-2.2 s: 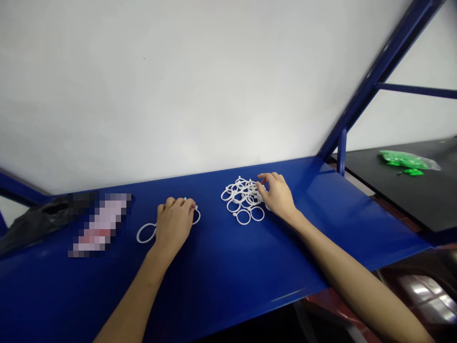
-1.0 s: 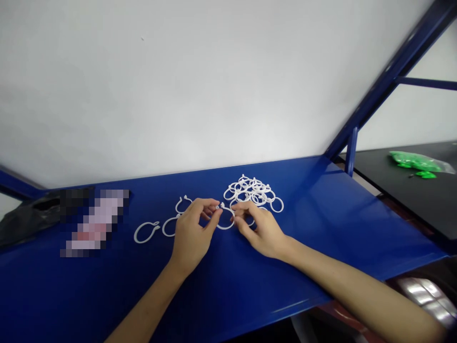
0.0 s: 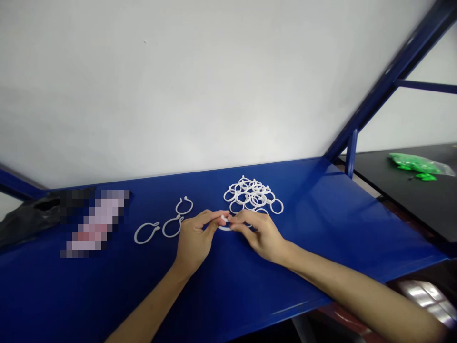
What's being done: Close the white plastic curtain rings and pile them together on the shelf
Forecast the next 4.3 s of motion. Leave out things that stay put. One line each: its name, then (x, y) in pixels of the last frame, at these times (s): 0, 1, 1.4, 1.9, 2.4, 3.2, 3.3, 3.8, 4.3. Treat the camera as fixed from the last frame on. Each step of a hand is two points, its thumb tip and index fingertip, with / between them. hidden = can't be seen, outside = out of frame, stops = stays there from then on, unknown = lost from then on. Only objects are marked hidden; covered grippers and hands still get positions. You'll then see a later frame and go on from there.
white plastic curtain ring: (226, 223) (257, 198) hidden hidden hidden hidden hidden hidden hidden
white plastic curtain ring: (184, 207) (194, 204) (229, 213) (229, 220) (234, 223) (257, 205) (257, 205) hidden hidden
white plastic curtain ring: (171, 228) (171, 228) (171, 228) (171, 228) (171, 228) (187, 220) (189, 219) (198, 215) (236, 222)
left hand: (225, 215)/(229, 215) (190, 198)/(190, 189) (221, 210)/(219, 198) (229, 216)/(230, 207) (225, 220)/(236, 213) (180, 213)/(187, 201) (177, 215)/(183, 206) (191, 207)/(190, 207) (231, 217)/(227, 215)
right hand: (234, 227)/(230, 229) (252, 193)/(248, 190) (238, 216)/(234, 213) (238, 220)/(232, 219) (241, 223)/(231, 220) (254, 212)/(254, 213) (255, 211)/(254, 210) (252, 203)/(253, 204) (239, 218)/(233, 217)

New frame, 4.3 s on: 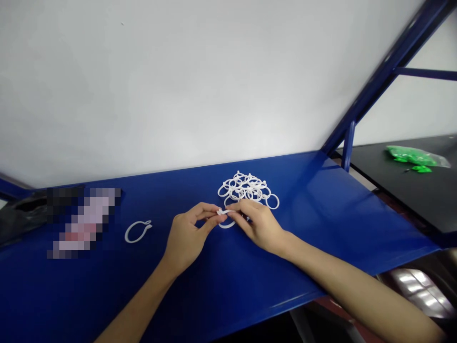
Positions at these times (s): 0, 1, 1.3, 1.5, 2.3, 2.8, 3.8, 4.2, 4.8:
white plastic curtain ring: (226, 219) (233, 229) (229, 214) (241, 200) hidden hidden hidden hidden hidden
white plastic curtain ring: (136, 232) (136, 232) (136, 232) (136, 232) (183, 214) (226, 216) (242, 200) hidden hidden
left hand: (223, 213)/(220, 212) (223, 223)/(225, 229) (220, 209)/(222, 205) (197, 202)/(202, 195) (177, 207)/(178, 209) (221, 213)/(223, 217) (211, 205)/(211, 197) (209, 204)/(206, 195) (208, 205)/(207, 195)
right hand: (230, 214)/(225, 213) (234, 219)/(225, 222) (231, 210)/(225, 205) (234, 202)/(232, 200) (232, 205)/(231, 204) (229, 214)/(227, 211) (236, 200)/(232, 197) (234, 194)/(234, 193) (249, 181)/(250, 169)

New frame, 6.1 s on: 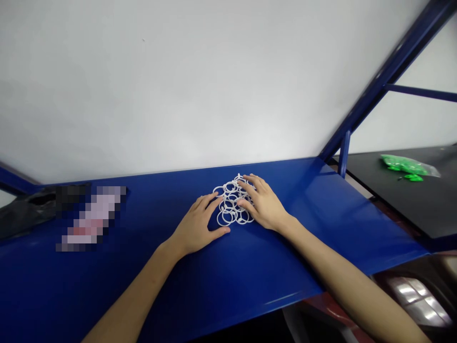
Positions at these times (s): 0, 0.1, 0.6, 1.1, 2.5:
left hand: (227, 227)/(225, 198) (227, 227)/(227, 200) (223, 223)/(224, 225) stops
right hand: (236, 202)/(237, 182) (238, 199)/(237, 184) (247, 207)/(242, 206) (240, 210)/(238, 210) (229, 223)/(229, 225)

